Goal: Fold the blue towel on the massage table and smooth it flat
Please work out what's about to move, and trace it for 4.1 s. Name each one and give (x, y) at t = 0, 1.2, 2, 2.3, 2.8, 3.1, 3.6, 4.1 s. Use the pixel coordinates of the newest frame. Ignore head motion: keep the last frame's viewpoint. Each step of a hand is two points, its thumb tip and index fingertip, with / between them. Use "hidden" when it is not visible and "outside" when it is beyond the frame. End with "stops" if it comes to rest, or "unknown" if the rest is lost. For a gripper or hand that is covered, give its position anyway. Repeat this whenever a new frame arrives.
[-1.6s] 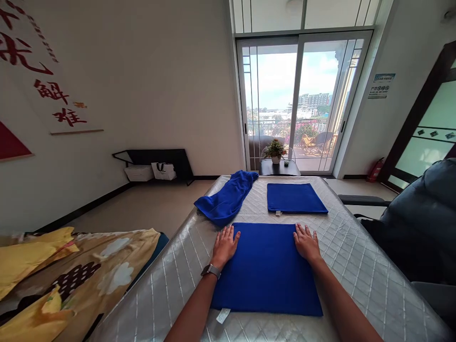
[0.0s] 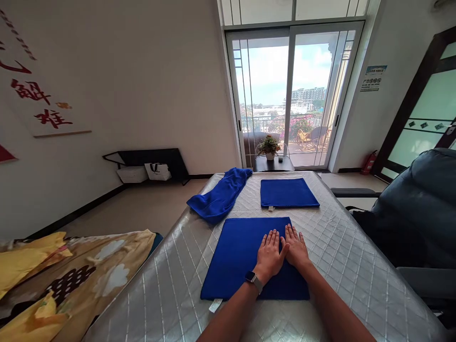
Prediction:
left hand: (285, 245)/(281, 231) (233, 246)/(226, 235) (232, 244)/(224, 233) (267, 252)/(263, 235) (295, 266)/(293, 249) (284, 266)/(281, 247) (236, 265)/(234, 247) (227, 269)/(222, 250)
right hand: (283, 240)/(283, 229) (284, 240)/(287, 228) (287, 281)/(293, 262) (287, 282)/(291, 263) (289, 283)/(289, 265) (288, 283)/(291, 264) (289, 284)/(293, 264) (290, 286)/(294, 265)

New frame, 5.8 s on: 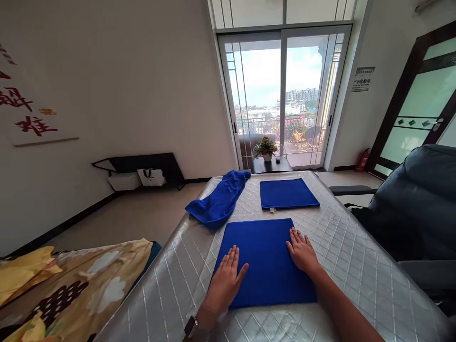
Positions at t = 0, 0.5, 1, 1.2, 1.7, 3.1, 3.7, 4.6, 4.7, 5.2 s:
left hand: (246, 267)/(240, 248) (292, 244)/(286, 231) (260, 242)/(253, 230) (245, 242)/(239, 230) (240, 241)/(234, 229) (234, 242)/(233, 231) (242, 238)/(237, 229) (257, 229)/(253, 220) (249, 229)/(245, 220) (241, 230)/(236, 222)
right hand: (288, 242)/(290, 230) (289, 244)/(288, 231) (288, 242)/(290, 230) (288, 243)/(290, 231) (289, 244)/(290, 231) (286, 230)/(288, 220) stops

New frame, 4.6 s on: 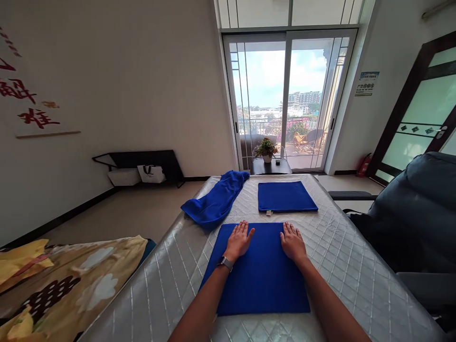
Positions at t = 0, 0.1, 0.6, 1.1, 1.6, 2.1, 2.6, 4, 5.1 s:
left hand: (253, 231)/(249, 222) (244, 231)/(241, 222) (236, 232)/(231, 223) stops

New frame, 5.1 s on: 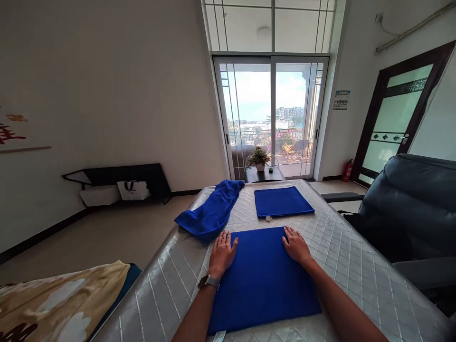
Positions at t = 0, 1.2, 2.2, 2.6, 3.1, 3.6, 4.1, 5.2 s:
left hand: (237, 239)/(229, 232) (234, 240)/(228, 233) (288, 237)/(281, 228) (282, 237)/(278, 228) (248, 242)/(245, 232) (234, 244)/(230, 234) (267, 239)/(262, 228) (273, 244)/(263, 235)

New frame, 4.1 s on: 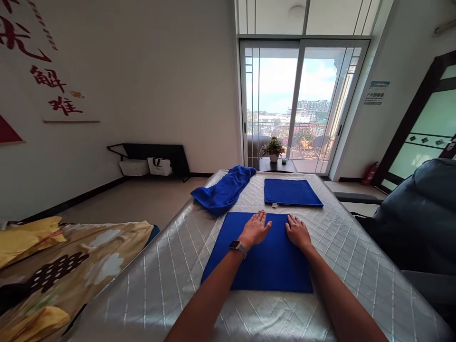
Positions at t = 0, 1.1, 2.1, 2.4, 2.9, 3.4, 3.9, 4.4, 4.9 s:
left hand: (270, 223)/(266, 213) (275, 228)/(266, 219) (242, 230)/(235, 220) (243, 230)/(235, 220) (243, 230)/(236, 219) (259, 236)/(254, 223) (293, 247)/(289, 232) (248, 252)/(245, 235) (235, 252)/(230, 236)
right hand: (287, 224)/(288, 216) (287, 224)/(288, 216) (287, 225)/(289, 216) (290, 226)/(291, 217) (288, 244)/(292, 232) stops

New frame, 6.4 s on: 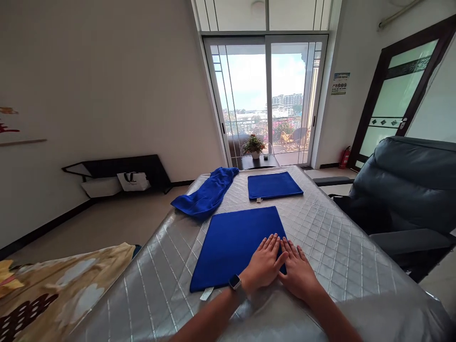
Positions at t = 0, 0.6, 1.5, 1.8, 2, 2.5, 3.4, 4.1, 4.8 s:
left hand: (286, 258)/(282, 240) (277, 267)/(275, 243) (222, 281)/(217, 257) (222, 282)/(217, 257) (222, 281)/(217, 256) (242, 282)/(238, 255) (243, 280)/(236, 256) (215, 284)/(207, 262) (209, 290)/(210, 292)
right hand: (276, 267)/(280, 243) (271, 272)/(280, 243) (272, 273)/(281, 242) (275, 275)/(285, 249) (275, 276)/(287, 252) (274, 276)/(283, 252) (273, 280)/(284, 253) stops

